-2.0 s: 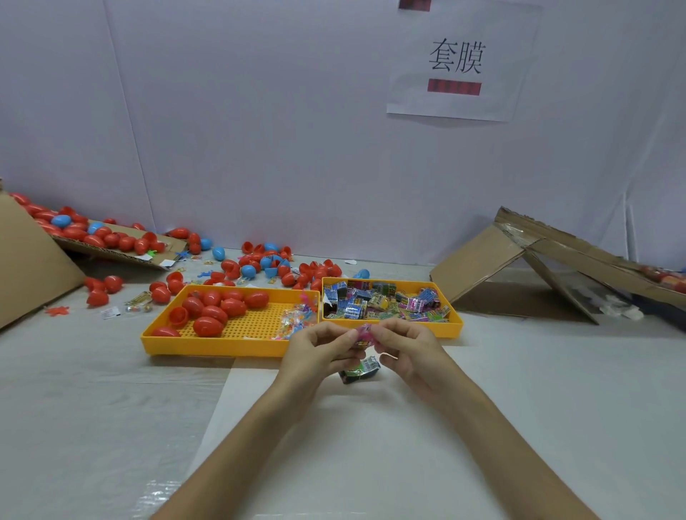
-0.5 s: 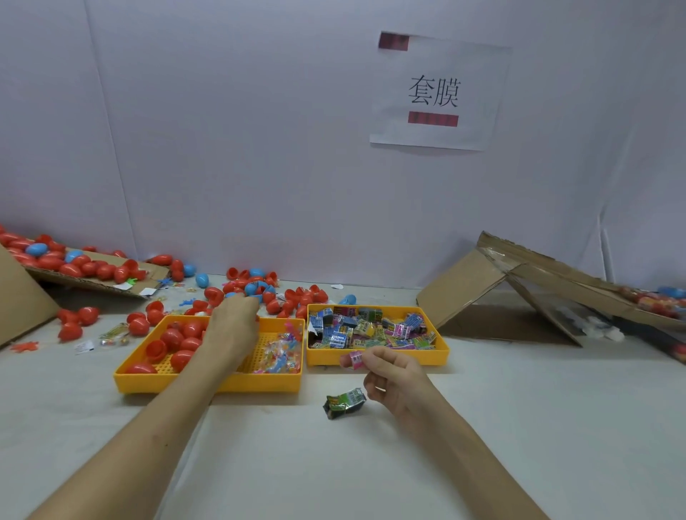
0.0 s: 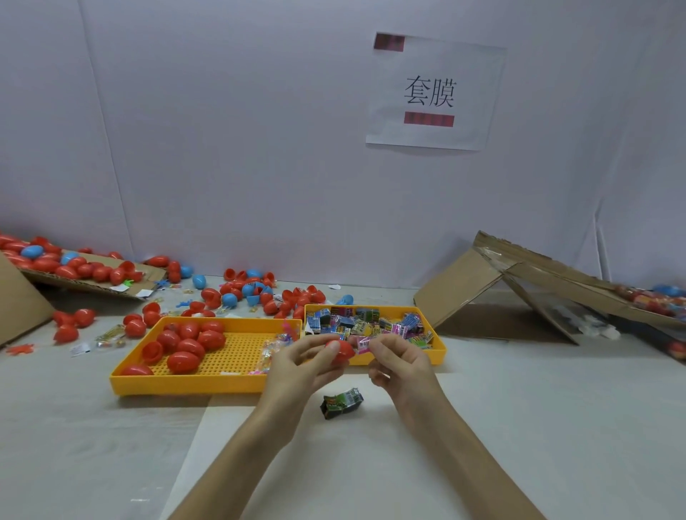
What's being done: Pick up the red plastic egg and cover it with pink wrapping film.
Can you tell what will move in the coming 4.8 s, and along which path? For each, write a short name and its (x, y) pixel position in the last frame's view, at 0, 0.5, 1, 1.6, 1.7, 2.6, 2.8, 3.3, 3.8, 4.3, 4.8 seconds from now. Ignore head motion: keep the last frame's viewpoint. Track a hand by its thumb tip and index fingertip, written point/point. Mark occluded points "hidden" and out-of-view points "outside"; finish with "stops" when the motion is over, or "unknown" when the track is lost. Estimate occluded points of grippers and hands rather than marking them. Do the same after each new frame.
red plastic egg: (341, 351) (343, 353) (338, 357) (340, 363) (340, 362) (329, 367) (329, 365) (336, 360) (335, 362) (340, 366) (335, 355)
pink wrapping film sleeve: (363, 344) (358, 348) (354, 348) (356, 350) (356, 350) (341, 359) (340, 356) (347, 352) (347, 352) (347, 355) (343, 337)
right hand: (364, 346)/(367, 349) (362, 349)/(361, 352) (357, 353)/(354, 347) (357, 357)/(360, 350) (359, 356)/(361, 351) (351, 361)/(351, 358) (349, 360)/(355, 347) (351, 360)/(351, 352) (351, 360)/(350, 354) (348, 362)/(349, 354) (342, 363)/(350, 346)

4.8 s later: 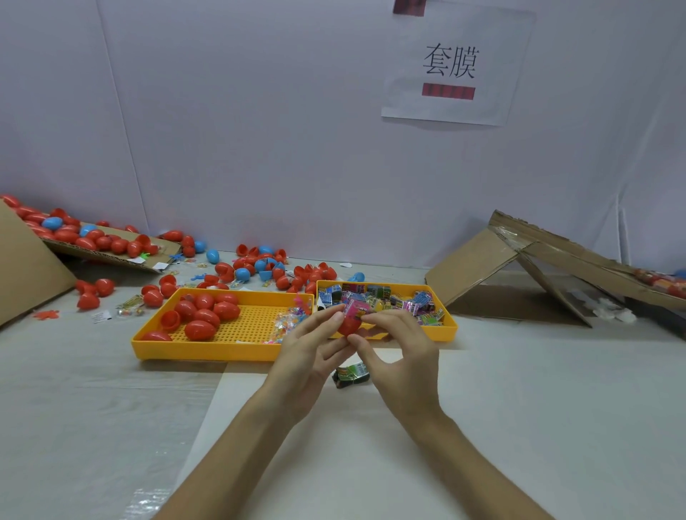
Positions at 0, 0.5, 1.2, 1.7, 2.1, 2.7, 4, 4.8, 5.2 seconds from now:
left hand: (344, 313)/(349, 304) (348, 317)/(356, 305) (349, 318)/(358, 310) (350, 319)/(362, 314) (352, 317)/(365, 312) (354, 320)/(369, 318) (350, 313)/(369, 315) (351, 315)/(368, 320) (354, 315)/(370, 311)
right hand: (354, 334)/(363, 318) (359, 336)/(368, 317) (360, 334)/(370, 312) (363, 336)/(373, 313) (358, 333)/(367, 303) (363, 332)/(368, 309) (359, 335)/(365, 303) (362, 333)/(369, 306) (361, 333)/(359, 305)

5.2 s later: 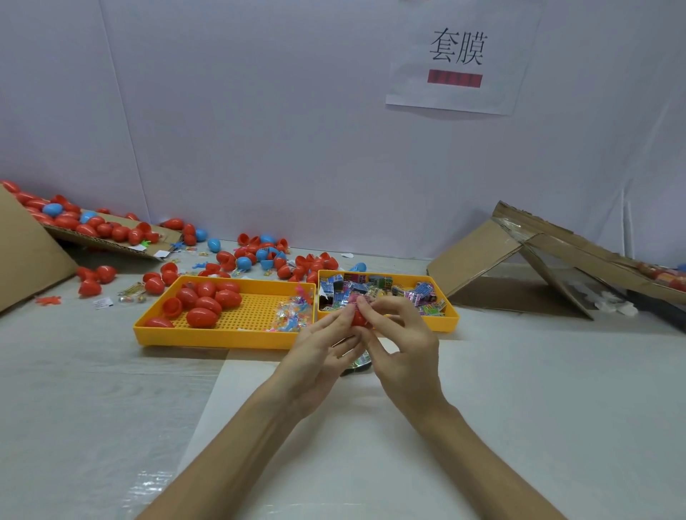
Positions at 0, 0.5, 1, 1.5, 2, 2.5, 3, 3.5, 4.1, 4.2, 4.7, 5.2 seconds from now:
red plastic egg: (359, 314) (354, 309) (358, 313) (363, 307) (359, 313) (363, 313) (368, 319) (371, 323) (356, 309) (355, 310) (361, 318) (365, 318)
pink wrapping film sleeve: (357, 303) (355, 306) (366, 311) (363, 306) (361, 311) (366, 312) (370, 314) (373, 321) (357, 307) (356, 308) (362, 316) (365, 317)
left hand: (356, 303)/(372, 299) (361, 313)/(358, 297) (369, 323)/(361, 298) (360, 319)/(359, 303) (352, 306)/(366, 298) (355, 304)/(369, 302) (365, 312)/(375, 301) (368, 316)/(366, 302) (357, 315)/(353, 297) (358, 315)/(355, 298) (368, 317)/(356, 302) (368, 325)/(359, 306)
right hand: (363, 322)/(361, 294) (366, 318)/(367, 300) (369, 315)/(364, 296) (360, 317)/(361, 298) (370, 309)/(366, 296) (372, 309)/(366, 308) (375, 309)/(369, 307) (377, 308)/(361, 307) (372, 313)/(367, 300) (368, 314)/(367, 304) (372, 322)/(372, 323) (377, 316)/(374, 322)

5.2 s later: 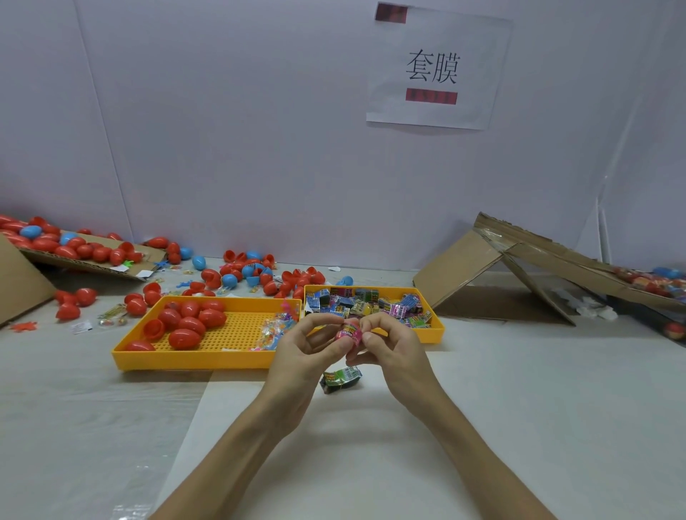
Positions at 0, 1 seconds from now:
red plastic egg: (349, 333) (473, 206)
pink wrapping film sleeve: (349, 332) (473, 206)
left hand: (352, 341)/(343, 322) (344, 371)/(368, 360)
right hand: (362, 331)/(358, 337) (469, 218)/(458, 216)

